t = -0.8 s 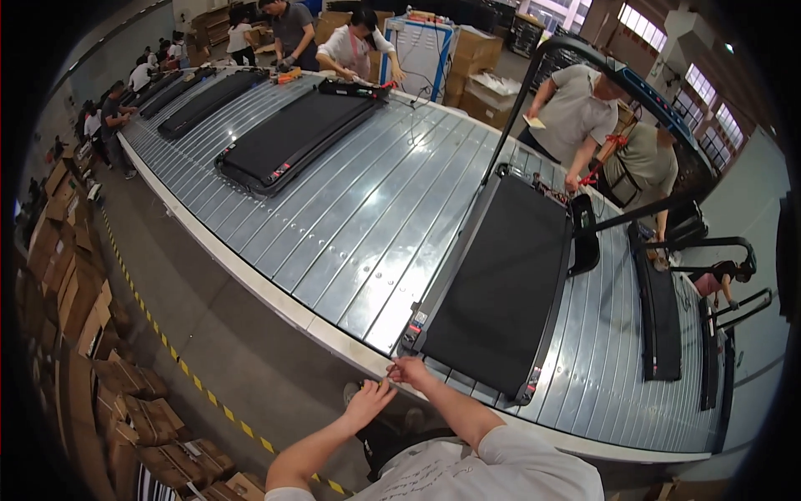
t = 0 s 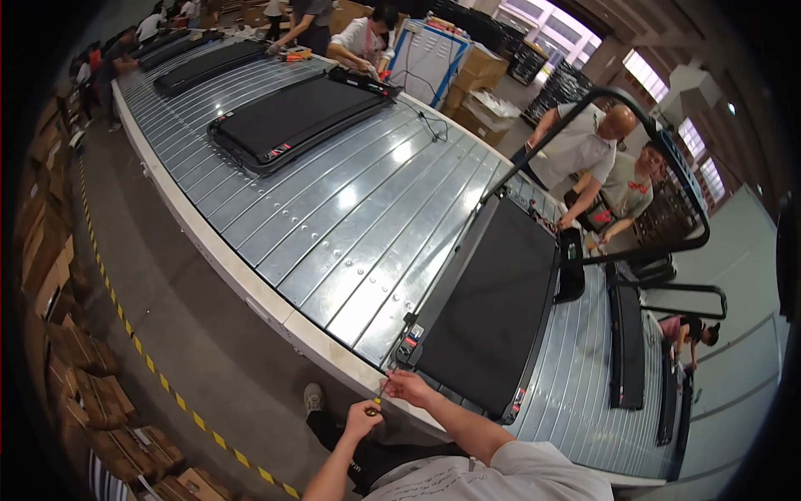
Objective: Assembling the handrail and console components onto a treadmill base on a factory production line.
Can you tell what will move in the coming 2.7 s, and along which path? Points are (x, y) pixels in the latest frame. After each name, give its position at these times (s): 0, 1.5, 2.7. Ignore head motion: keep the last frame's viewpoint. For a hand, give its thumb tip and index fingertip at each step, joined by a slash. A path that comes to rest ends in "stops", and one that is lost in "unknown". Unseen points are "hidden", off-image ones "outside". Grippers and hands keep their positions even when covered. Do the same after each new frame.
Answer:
yellow and black screwdriver: (377, 402) (397, 409) (228, 490)
left hand: (377, 412)/(376, 408) (383, 407)/(388, 408) (222, 486)/(223, 487)
right hand: (389, 372)/(384, 374) (501, 378)/(493, 371) (304, 221)/(308, 222)

